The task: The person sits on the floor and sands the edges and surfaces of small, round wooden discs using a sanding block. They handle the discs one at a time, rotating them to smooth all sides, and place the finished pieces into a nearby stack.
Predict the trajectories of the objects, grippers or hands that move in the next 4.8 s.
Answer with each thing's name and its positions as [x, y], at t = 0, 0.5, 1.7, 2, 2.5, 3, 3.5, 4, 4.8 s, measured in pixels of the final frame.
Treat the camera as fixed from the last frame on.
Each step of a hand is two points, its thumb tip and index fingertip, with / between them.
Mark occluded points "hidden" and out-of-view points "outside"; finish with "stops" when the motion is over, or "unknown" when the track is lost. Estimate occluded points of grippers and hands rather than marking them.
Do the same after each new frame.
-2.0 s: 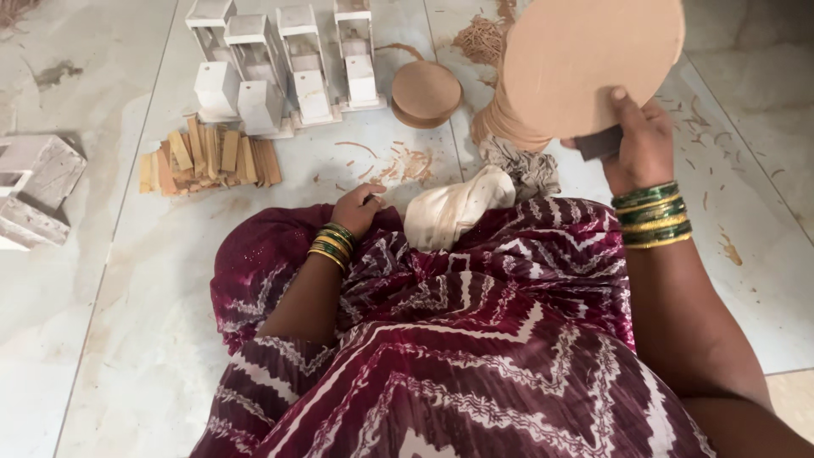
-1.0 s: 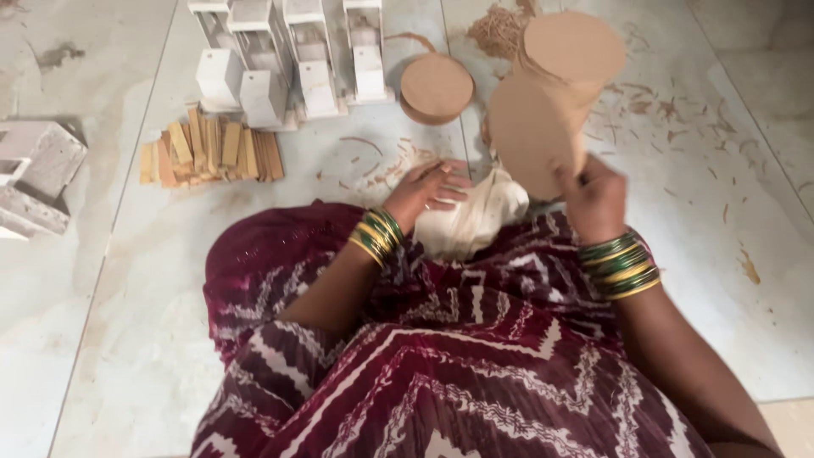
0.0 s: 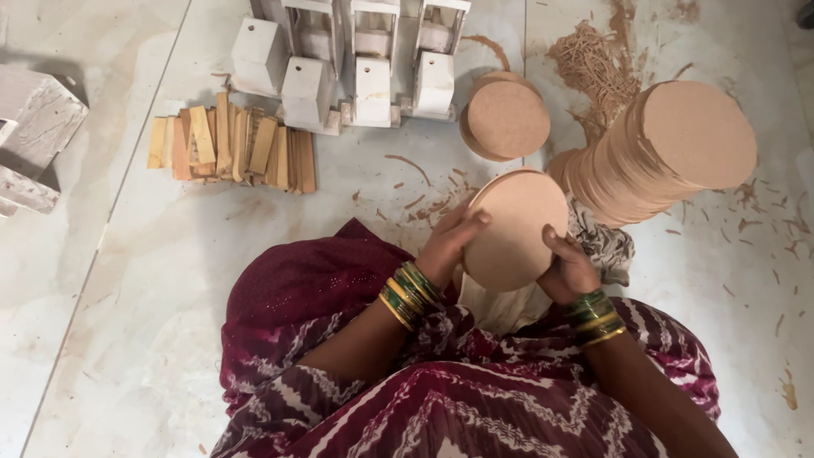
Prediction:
round wooden disc: [515, 230] [489, 233] [474, 242] [470, 247] [468, 250] [462, 245] stops
dark sanding block: hidden hidden [484, 224] [481, 227] [477, 232] [463, 229] [463, 224] [461, 224] [459, 232]
left hand: [482, 216]/[489, 202] [458, 201]/[466, 211] [462, 218]/[455, 233] [457, 221]/[451, 237] [461, 224]/[462, 233] [456, 225]/[439, 236] [456, 224]/[438, 231] [454, 221]/[438, 228] [451, 223]/[439, 236]
right hand: [550, 226]/[536, 214] [521, 236]/[516, 219] [489, 252]/[489, 236] [486, 258]/[485, 241] [482, 257]/[483, 240] [467, 255]/[466, 236] [465, 250]/[465, 231] [463, 252]/[464, 233] [460, 256]/[461, 237]

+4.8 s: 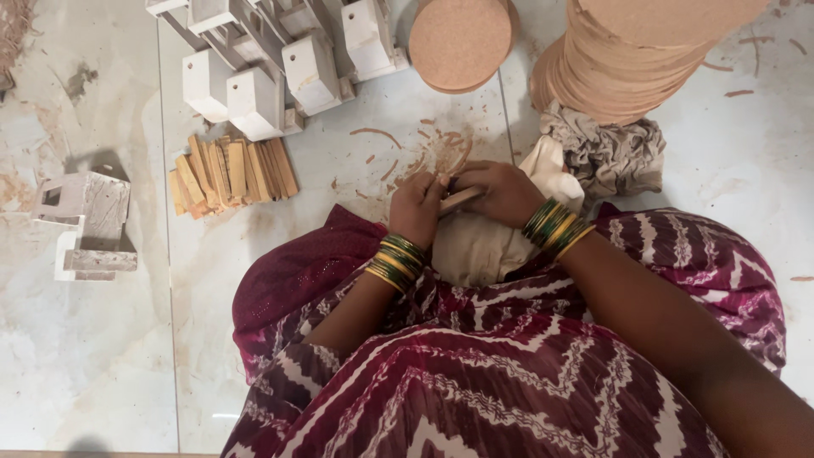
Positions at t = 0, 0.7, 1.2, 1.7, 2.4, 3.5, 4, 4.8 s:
round wooden disc: [458, 200] [459, 193] [462, 194] [465, 186] [464, 191] [464, 183] stops
dark sanding block: [454, 183] [461, 171] [460, 175] [459, 168] [466, 166] [465, 162] stops
left hand: [442, 178]/[437, 193] [451, 186]/[433, 196] [444, 173]/[445, 193] [452, 183]/[445, 186] [452, 184]/[442, 196] [458, 169]/[443, 182] [457, 169]/[441, 174] [456, 178]/[449, 175]
right hand: [462, 209]/[458, 189] [472, 198]/[470, 181] [469, 200]/[466, 184] [475, 188]/[478, 175] [490, 182]/[480, 173] [482, 182]/[480, 173] stops

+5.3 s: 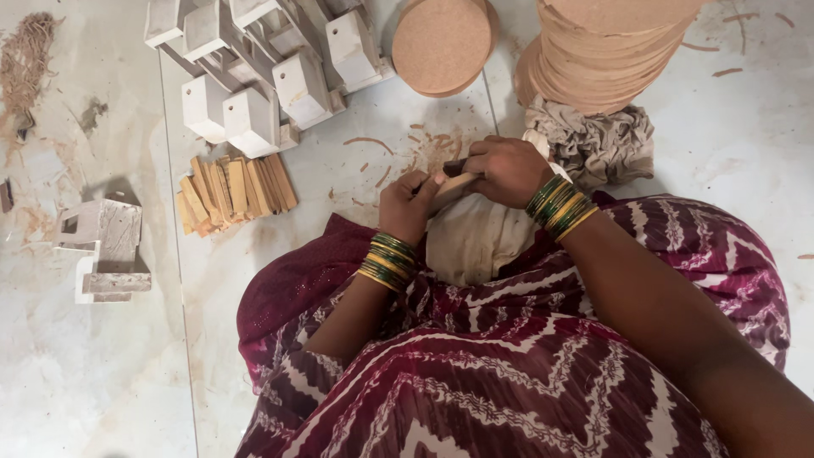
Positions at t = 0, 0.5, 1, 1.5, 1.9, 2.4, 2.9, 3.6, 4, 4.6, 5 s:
round wooden disc: [452, 188] [449, 187] [447, 180] [452, 184] [447, 189] [445, 190] [450, 187] [449, 186] [442, 191] [434, 198] [434, 201]
dark sanding block: [454, 167] [455, 164] [464, 152] [455, 161] [456, 162] [454, 163] [454, 165] [455, 158] [451, 161] stops
left hand: [442, 177]/[427, 197] [456, 195]/[444, 176] [437, 191]/[431, 176] [445, 178]/[435, 181] [436, 182]/[428, 188] [420, 173]/[420, 179] [452, 182]/[444, 185] [440, 178]/[426, 193] [427, 170]/[420, 192] [428, 176]/[423, 193] [413, 172]/[418, 178]

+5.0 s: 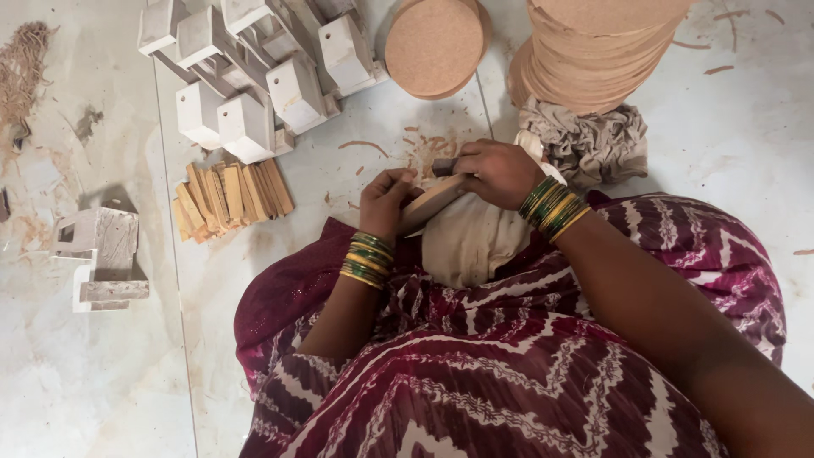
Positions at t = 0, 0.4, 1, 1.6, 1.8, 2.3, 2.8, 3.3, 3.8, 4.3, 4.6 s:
round wooden disc: [430, 204] [428, 201] [437, 198] [441, 198] [442, 198] [448, 194] [442, 197] [438, 200] [434, 197] [423, 159] [424, 139]
dark sanding block: [444, 167] [446, 163] [449, 173] [447, 178] [447, 177] [443, 177] [444, 179] [440, 179] [441, 175] [485, 162] [487, 165]
left hand: [408, 175]/[414, 180] [414, 196]/[417, 198] [427, 186]/[424, 191] [432, 181]/[418, 197] [432, 178]/[423, 191] [448, 186]/[435, 192] [438, 177]/[427, 189] [432, 185]/[421, 195] [430, 195]/[424, 187] [365, 170]/[348, 155] [389, 176]/[395, 168]
right hand: [463, 187]/[461, 176] [463, 186]/[463, 175] [460, 198]/[466, 185] [459, 201]/[466, 189] [460, 203]/[465, 189] [457, 203]/[460, 188] [455, 203]/[457, 189] [454, 204]/[450, 187] [455, 195]/[457, 185] [460, 157]/[462, 153] [475, 134]/[475, 142]

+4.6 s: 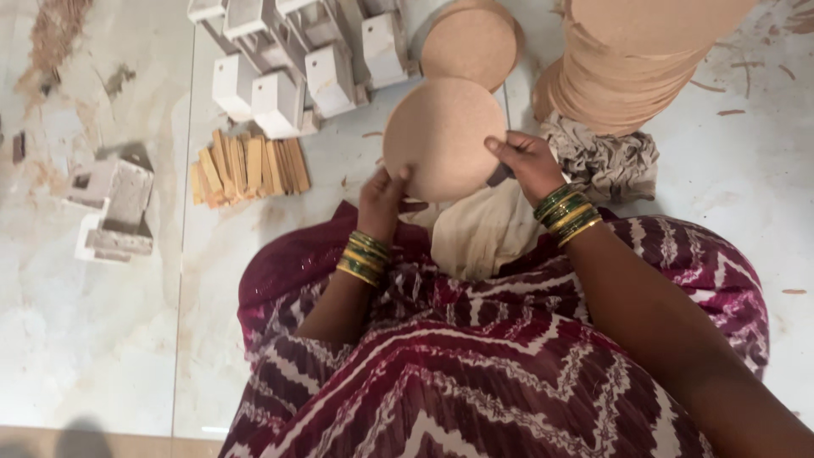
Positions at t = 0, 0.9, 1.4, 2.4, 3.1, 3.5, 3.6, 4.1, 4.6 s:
round wooden disc: [444, 139] [238, 205] [231, 239] [224, 284] [279, 260] [306, 196] [358, 153] [426, 181] [440, 192]
dark sanding block: [500, 173] [632, 124] [712, 108] hidden [721, 220] [763, 242] outside [490, 147] [485, 172]
left hand: [406, 169]/[412, 163] [199, 245]/[222, 235] [203, 278]/[222, 248] [186, 314]/[191, 288] [249, 267]/[246, 266] [281, 200]/[275, 185] [340, 157]/[338, 145] [407, 195]/[397, 173] [434, 213]/[420, 170]
right hand: [492, 142]/[491, 150] [613, 122]/[619, 111] [720, 106]/[687, 90] [625, 209]/[611, 206] [699, 229]/[687, 219] [746, 242]/[736, 234] [802, 224]/[790, 217] [489, 145]/[485, 137] [475, 163]/[475, 155]

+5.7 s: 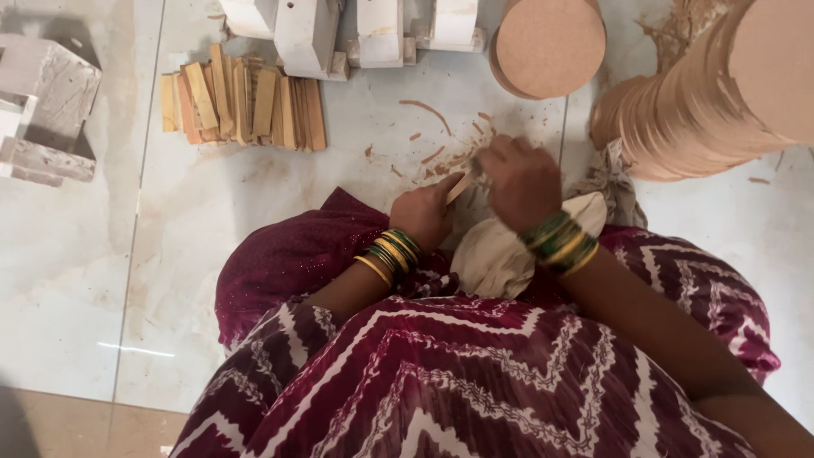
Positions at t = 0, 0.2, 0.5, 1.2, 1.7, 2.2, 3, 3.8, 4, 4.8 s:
round wooden disc: [455, 191] [468, 184] [467, 179] [459, 186] [463, 171] [453, 162] [439, 158] [445, 172] [452, 165] [452, 168]
dark sanding block: [477, 167] [497, 157] [499, 149] [469, 168] [510, 144] [446, 168] [474, 153] [475, 144] [436, 178] [494, 134]
left hand: [452, 205]/[460, 175] [452, 204]/[460, 177] [451, 201]/[459, 172] [451, 201]/[461, 176] [447, 195]/[453, 167] [445, 185]/[442, 168] [436, 179]/[431, 154] [436, 190]/[440, 169] [439, 190]/[441, 174] [436, 187]/[445, 156]
right hand: [495, 171]/[489, 159] [497, 162]/[492, 149] [503, 159]/[499, 146] [490, 174]/[480, 159] [513, 157]/[511, 136] [478, 178]/[458, 150] [483, 168]/[473, 144] [480, 154]/[472, 136] [473, 170]/[456, 156] [500, 151]/[491, 132]

